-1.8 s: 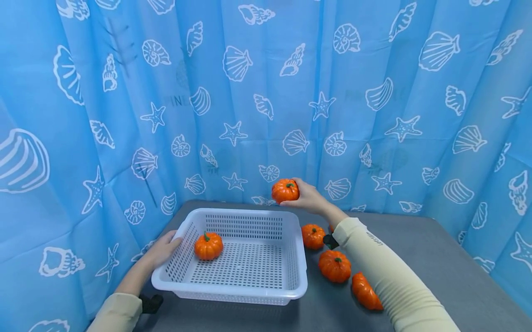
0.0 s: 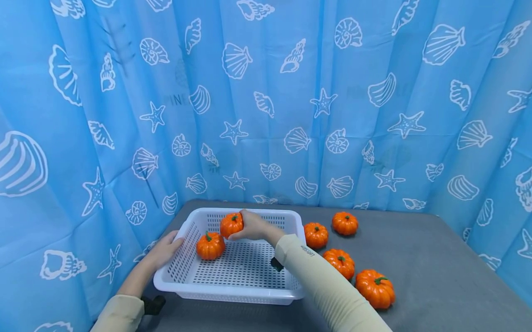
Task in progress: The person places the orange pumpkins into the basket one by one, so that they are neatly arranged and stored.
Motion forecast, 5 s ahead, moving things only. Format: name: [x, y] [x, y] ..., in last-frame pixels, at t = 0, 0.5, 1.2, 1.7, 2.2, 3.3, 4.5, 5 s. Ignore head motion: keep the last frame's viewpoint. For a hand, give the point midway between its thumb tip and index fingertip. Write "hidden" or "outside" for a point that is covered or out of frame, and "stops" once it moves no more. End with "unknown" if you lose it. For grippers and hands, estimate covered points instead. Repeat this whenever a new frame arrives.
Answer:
small orange pumpkin: [232, 225] [235, 236] [235, 245] stops
right hand: [236, 229] [239, 239] [241, 245] [242, 246] [241, 248] [244, 241] [245, 213] [268, 205]

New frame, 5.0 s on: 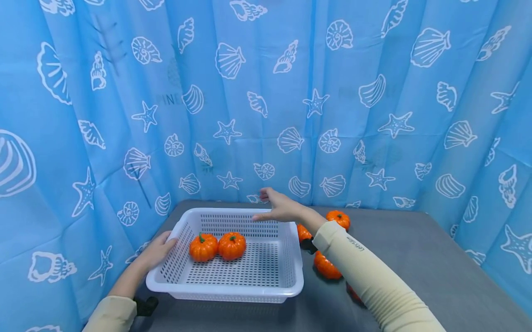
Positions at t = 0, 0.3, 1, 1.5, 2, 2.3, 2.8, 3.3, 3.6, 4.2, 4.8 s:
small orange pumpkin: [353, 294] [353, 294] [353, 294] [353, 294] [353, 294] [353, 294] [353, 294] [353, 294] [353, 294] [367, 285] [366, 287]
right hand: [262, 204] [281, 200] [324, 209] [349, 222] [369, 243] [378, 256] unknown

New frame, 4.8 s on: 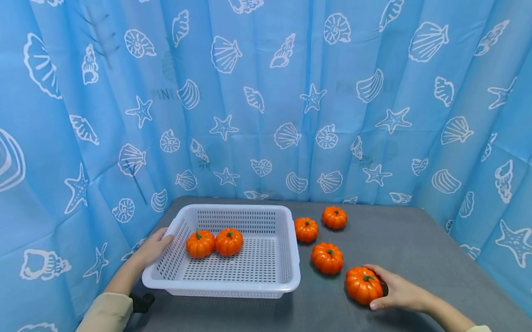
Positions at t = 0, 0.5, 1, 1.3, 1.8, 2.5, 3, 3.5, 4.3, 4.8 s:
small orange pumpkin: [363, 285] [363, 284] [363, 284] [362, 283] [362, 277] [345, 247] [323, 229] [303, 220] [276, 220] [267, 223]
right hand: [370, 280] [367, 279] [366, 279] [366, 278] [367, 272] [349, 246] [326, 228] [306, 218] [278, 220] [269, 223]

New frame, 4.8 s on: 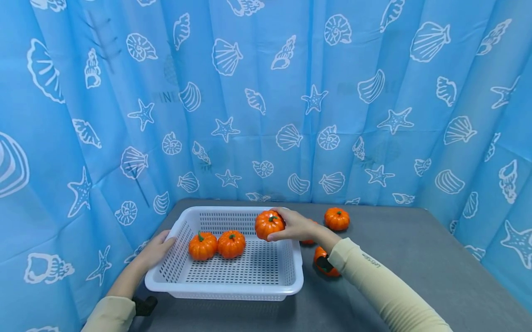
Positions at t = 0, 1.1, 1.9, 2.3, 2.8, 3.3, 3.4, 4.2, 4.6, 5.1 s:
small orange pumpkin: [269, 225] [261, 231] [261, 238] [257, 240] [256, 241] [257, 242] [257, 242] [258, 243] stops
right hand: [272, 224] [263, 234] [265, 240] [261, 240] [260, 240] [261, 242] [261, 242] [263, 244] [264, 245] [264, 240]

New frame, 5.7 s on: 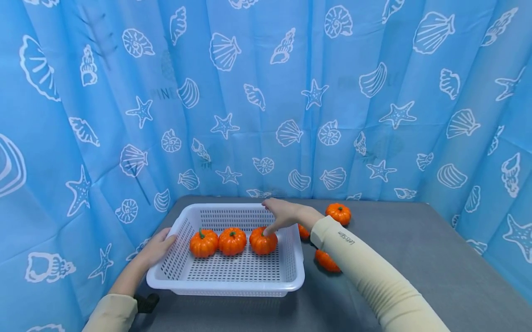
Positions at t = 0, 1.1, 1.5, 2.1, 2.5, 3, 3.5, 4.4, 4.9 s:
small orange pumpkin: [338, 214] [338, 214] [336, 212] [336, 213] [337, 211] [335, 195] [323, 183] [270, 175] [243, 180]
right hand: [267, 218] [343, 205] [345, 211] [344, 214] [344, 212] [341, 195] [327, 182] [274, 174] [247, 180]

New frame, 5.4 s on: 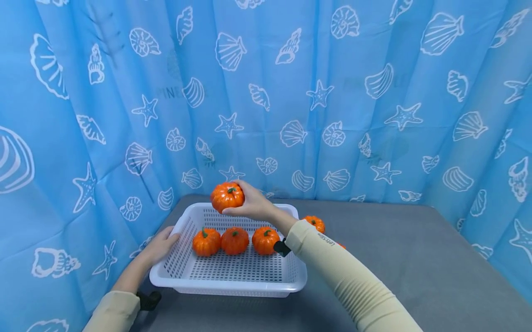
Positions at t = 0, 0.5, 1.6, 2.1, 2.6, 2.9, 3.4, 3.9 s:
small orange pumpkin: [228, 197] [213, 226] [194, 267] stops
right hand: [229, 198] [216, 226] [198, 268] [198, 270] [197, 268] [198, 270] [200, 268] [198, 263]

